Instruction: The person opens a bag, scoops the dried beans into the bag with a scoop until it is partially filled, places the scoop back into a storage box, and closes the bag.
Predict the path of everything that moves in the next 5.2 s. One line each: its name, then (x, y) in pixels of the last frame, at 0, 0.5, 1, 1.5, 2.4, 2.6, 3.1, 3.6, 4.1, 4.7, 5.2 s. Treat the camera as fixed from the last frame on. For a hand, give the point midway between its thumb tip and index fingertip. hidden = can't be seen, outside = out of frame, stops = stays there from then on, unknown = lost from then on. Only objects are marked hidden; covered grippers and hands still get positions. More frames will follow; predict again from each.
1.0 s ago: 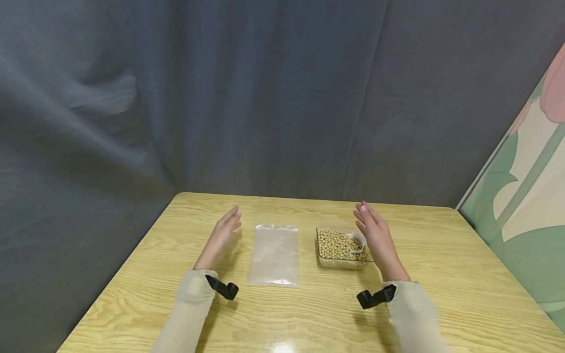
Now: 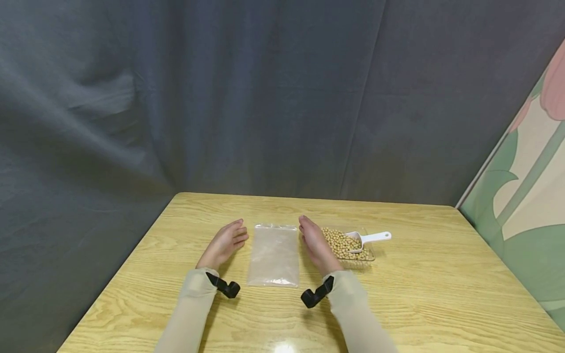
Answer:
clear plastic zip bag: (275, 256) (275, 256) (273, 256) (272, 253) (277, 244) (278, 244) (283, 246) (289, 247) (291, 249) (286, 251) (281, 253)
left hand: (247, 222) (253, 226) (255, 227) (255, 226) (260, 215) (261, 213) (268, 213) (273, 215) (275, 217) (277, 213) (279, 214)
right hand: (308, 218) (303, 226) (304, 228) (304, 224) (306, 217) (309, 216) (315, 216) (321, 218) (323, 222) (322, 216) (312, 225)

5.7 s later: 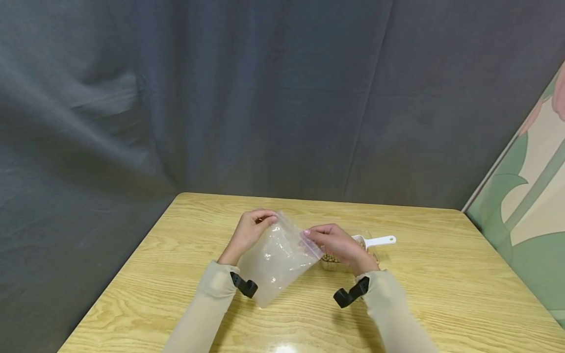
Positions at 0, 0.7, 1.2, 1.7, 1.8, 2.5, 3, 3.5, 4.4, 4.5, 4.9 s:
left hand: (284, 218) (279, 208) (289, 224) (294, 228) (295, 228) (295, 230) stops

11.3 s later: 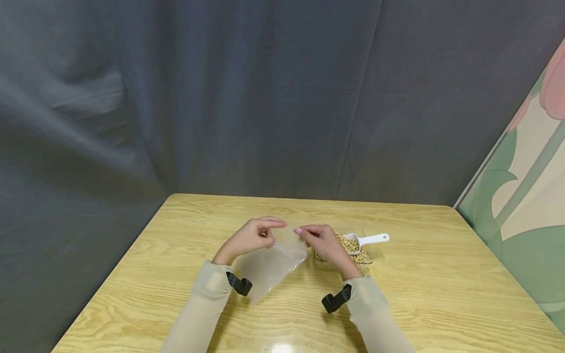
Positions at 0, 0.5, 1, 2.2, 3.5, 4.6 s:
right hand: (302, 232) (311, 227) (332, 221) (368, 242) stops

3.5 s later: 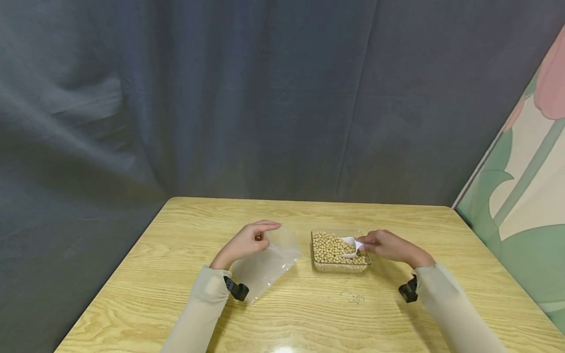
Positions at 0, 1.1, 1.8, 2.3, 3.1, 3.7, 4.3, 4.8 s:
white plastic scoop: (351, 246) (348, 244) (345, 243) (346, 241) (340, 234) (325, 232) (312, 233) (309, 236)
right hand: (363, 248) (366, 246) (368, 245) (370, 244) (363, 235) (348, 232) (332, 233) (330, 233)

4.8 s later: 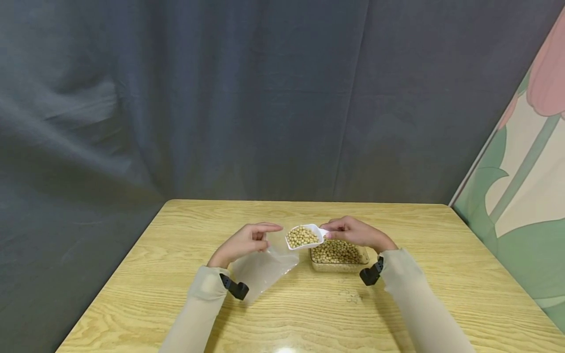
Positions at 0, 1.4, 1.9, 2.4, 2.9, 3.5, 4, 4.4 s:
white plastic scoop: (306, 236) (306, 240) (305, 239) (305, 240) (305, 239) (305, 237) (319, 228) (335, 232)
right hand: (327, 233) (326, 236) (324, 235) (324, 235) (324, 234) (324, 232) (341, 225) (356, 228)

